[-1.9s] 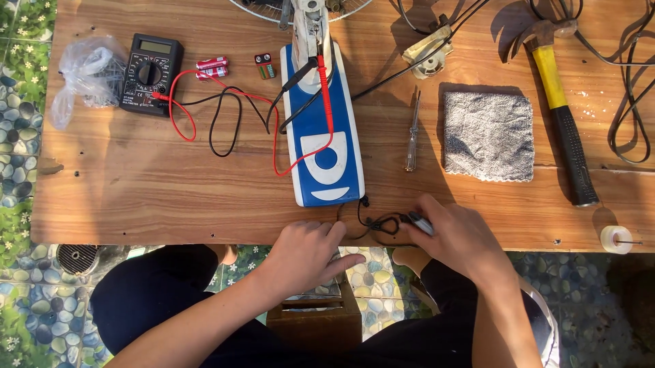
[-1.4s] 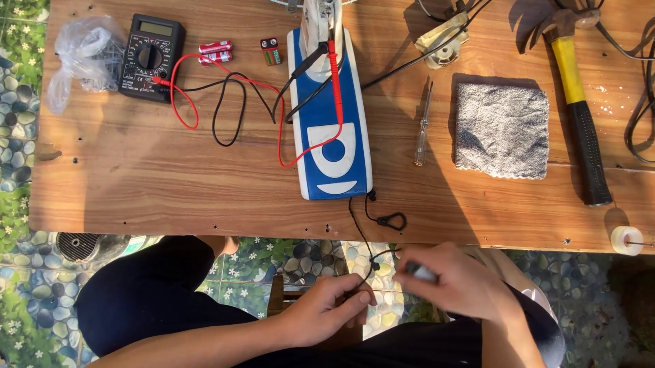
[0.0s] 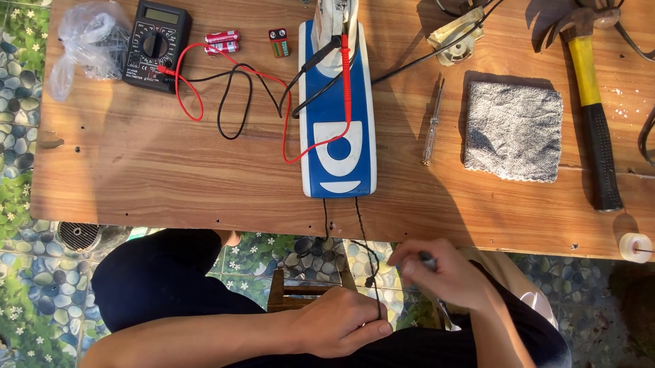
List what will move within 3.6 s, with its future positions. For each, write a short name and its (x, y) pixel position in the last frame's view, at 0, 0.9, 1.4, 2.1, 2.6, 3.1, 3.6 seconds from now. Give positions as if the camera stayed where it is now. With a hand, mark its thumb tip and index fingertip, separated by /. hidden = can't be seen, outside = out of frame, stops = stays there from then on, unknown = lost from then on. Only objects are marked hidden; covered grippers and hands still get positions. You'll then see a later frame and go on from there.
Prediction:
paintbrush with black and silver handle: (438, 294) (407, 326) (388, 336) (381, 339) (343, 315) (344, 291) (344, 317)
thin black knotted cord: (370, 274) (378, 269) (369, 274) (367, 255) (331, 240) (333, 238) (331, 251)
blue and white fan base: (337, 107) (341, 107) (339, 106) (340, 106) (329, 114) (338, 114) (347, 120)
left hand: (390, 327)/(377, 331) (375, 177)/(395, 157) (380, 164)/(387, 152) (375, 178)/(386, 167) (316, 201)/(337, 193) (350, 187)/(373, 171) (363, 172)/(383, 164)
right hand: (400, 264)/(390, 270) (384, 307)/(375, 323) (370, 316)/(370, 336) (374, 295)/(369, 298) (320, 280)/(336, 251) (324, 272)/(330, 290) (327, 292)/(335, 308)

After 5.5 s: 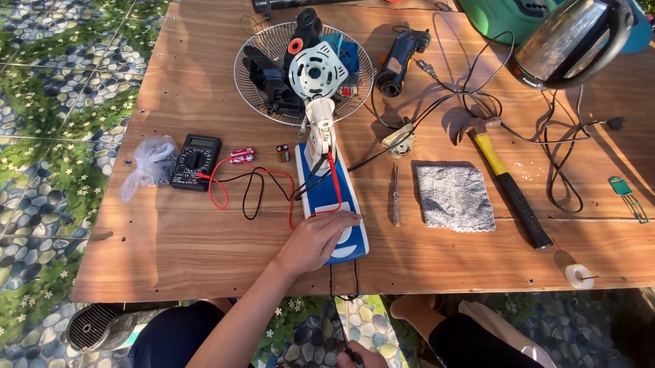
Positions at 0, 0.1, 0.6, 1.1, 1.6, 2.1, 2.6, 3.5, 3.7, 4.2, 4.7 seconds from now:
paintbrush with black and silver handle: (349, 352) (348, 352) (341, 356) (344, 366) outside outside outside outside outside outside outside
thin black knotted cord: (336, 305) (336, 308) (330, 308) (330, 311) (334, 321) (342, 327) (342, 325) (342, 320) (347, 331) (343, 328) (349, 325)
left hand: (343, 231)/(358, 221) (343, 227)/(357, 219) (342, 234)/(355, 225) (333, 227)/(350, 215) (328, 226)/(339, 202) (328, 226)/(344, 202) (331, 227)/(344, 204) (331, 228)/(347, 205) (335, 232)/(348, 206) (337, 233)/(346, 208) (340, 232)/(350, 208)
right hand: (335, 346)/(339, 358) (401, 308)/(404, 307) (323, 347)/(324, 367) (328, 361)/(338, 350) outside outside outside outside/(357, 365) outside outside outside

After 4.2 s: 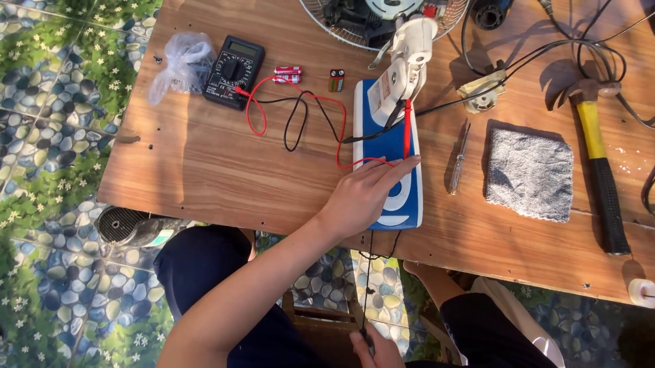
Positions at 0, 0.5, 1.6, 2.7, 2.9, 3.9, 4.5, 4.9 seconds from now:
paintbrush with black and silver handle: (363, 332) (370, 330) (371, 330) (369, 330) (367, 329) (433, 168) (444, 158) (464, 191)
thin black knotted cord: (367, 279) (373, 278) (374, 277) (374, 279) (373, 279) (383, 251) stops
red multimeter probe with lead: (407, 128) (407, 128) (407, 128) (407, 128) (407, 128) (414, 123) (417, 119) (457, 132)
black multimeter probe with lead: (394, 114) (394, 114) (394, 114) (394, 114) (394, 114) (394, 114) (403, 104) (385, 124)
left hand: (390, 184)/(413, 159) (395, 185)/(417, 160) (392, 182)/(418, 162) (392, 182)/(417, 162) (392, 182)/(417, 162) (387, 152)/(375, 107) (392, 123)/(402, 117) (395, 122)/(395, 113)
right hand: (352, 325)/(354, 322) (362, 324)/(364, 342) (362, 326)/(363, 345) (361, 325)/(365, 327) (358, 330)/(362, 336) (407, 144)/(411, 139) (415, 136)/(414, 151) (451, 142)/(440, 155)

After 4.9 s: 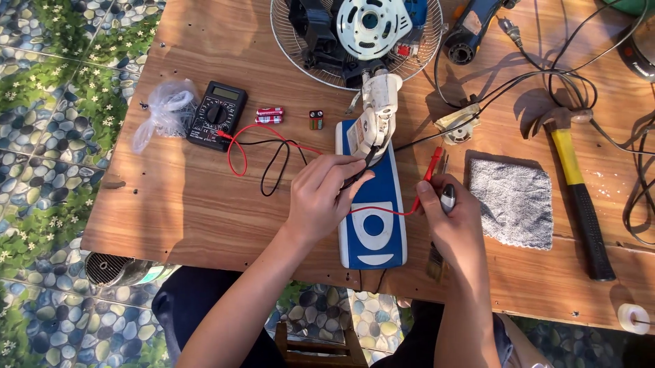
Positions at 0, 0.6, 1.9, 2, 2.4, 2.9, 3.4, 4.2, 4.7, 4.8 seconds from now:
paintbrush with black and silver handle: (442, 230) (422, 250) (433, 245) (437, 245) (420, 201) (436, 226) (400, 210) (483, 215) (469, 226) (469, 200)
red multimeter probe with lead: (430, 174) (420, 190) (238, 151) (244, 151) stops
black multimeter probe with lead: (357, 174) (388, 208) (233, 142) stops
left hand: (368, 170)/(366, 163) (377, 226)/(372, 216) (212, 141)/(212, 130) (217, 143)/(208, 126) (338, 217)/(333, 186) (329, 208)/(325, 183) (322, 205)/(324, 191) (323, 205)/(330, 196) (389, 253)/(387, 225) (401, 272)/(402, 224)
right hand: (425, 183)/(417, 194) (407, 209)/(413, 194) (440, 198)/(433, 225) (461, 198)/(441, 220) (452, 198)/(429, 197) (458, 206)/(440, 224) (426, 208)/(409, 215) (515, 198)/(486, 215) (490, 193)/(467, 218) (498, 185)/(468, 200)

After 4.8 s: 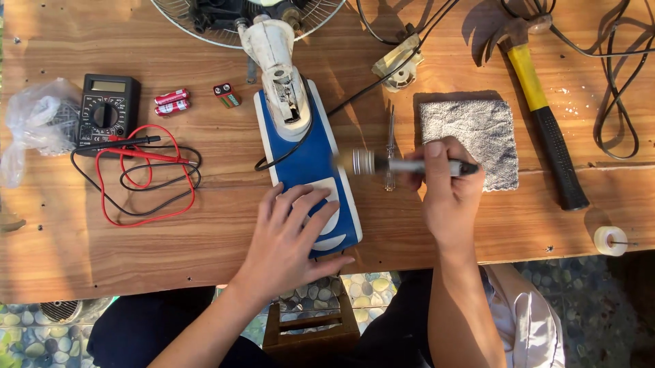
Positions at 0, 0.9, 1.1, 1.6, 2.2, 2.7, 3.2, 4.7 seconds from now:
paintbrush with black and silver handle: (405, 165) (374, 140) (376, 125) (373, 146) (374, 132) (370, 152) (371, 156) (357, 187)
left hand: (351, 255)/(340, 205) (342, 265)/(334, 208) (345, 266)/(333, 213) (346, 267)/(333, 214) (343, 274)/(334, 218) stops
right hand: (433, 141)/(405, 163) (396, 122)/(378, 142) (398, 122)/(385, 126) (395, 131)/(378, 147) (394, 133)/(381, 135) (399, 133)/(377, 152) (405, 134)/(380, 152) (380, 180)/(364, 184)

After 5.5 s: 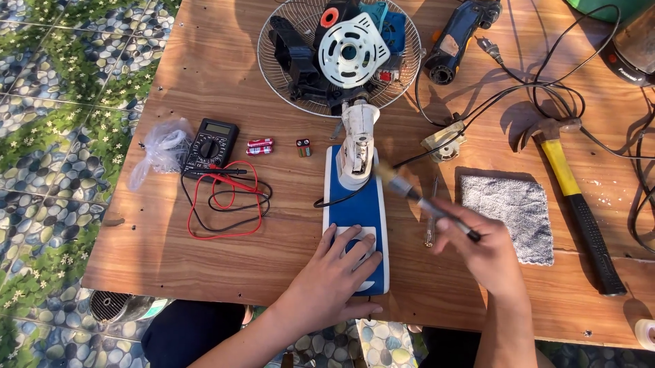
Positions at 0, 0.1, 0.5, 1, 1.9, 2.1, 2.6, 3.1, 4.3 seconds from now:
paintbrush with black and silver handle: (428, 206) (404, 235) (421, 216) (409, 232) (421, 210) (413, 233) (409, 221) (410, 213) (438, 202)
left hand: (381, 309)/(380, 257) (382, 309)/(380, 258) (381, 309)/(380, 258) (382, 308)/(380, 257) (381, 309)/(381, 258) (381, 309)/(380, 257) (382, 309)/(379, 258) (382, 308)/(379, 257) (390, 320)/(377, 284)
right hand: (439, 231)/(432, 203) (428, 256)/(414, 231) (432, 243)/(426, 214) (432, 248)/(425, 227) (438, 237)/(439, 216) (440, 247)/(438, 231) (436, 239)/(432, 224) (437, 231)/(440, 215) (447, 224)/(452, 211)

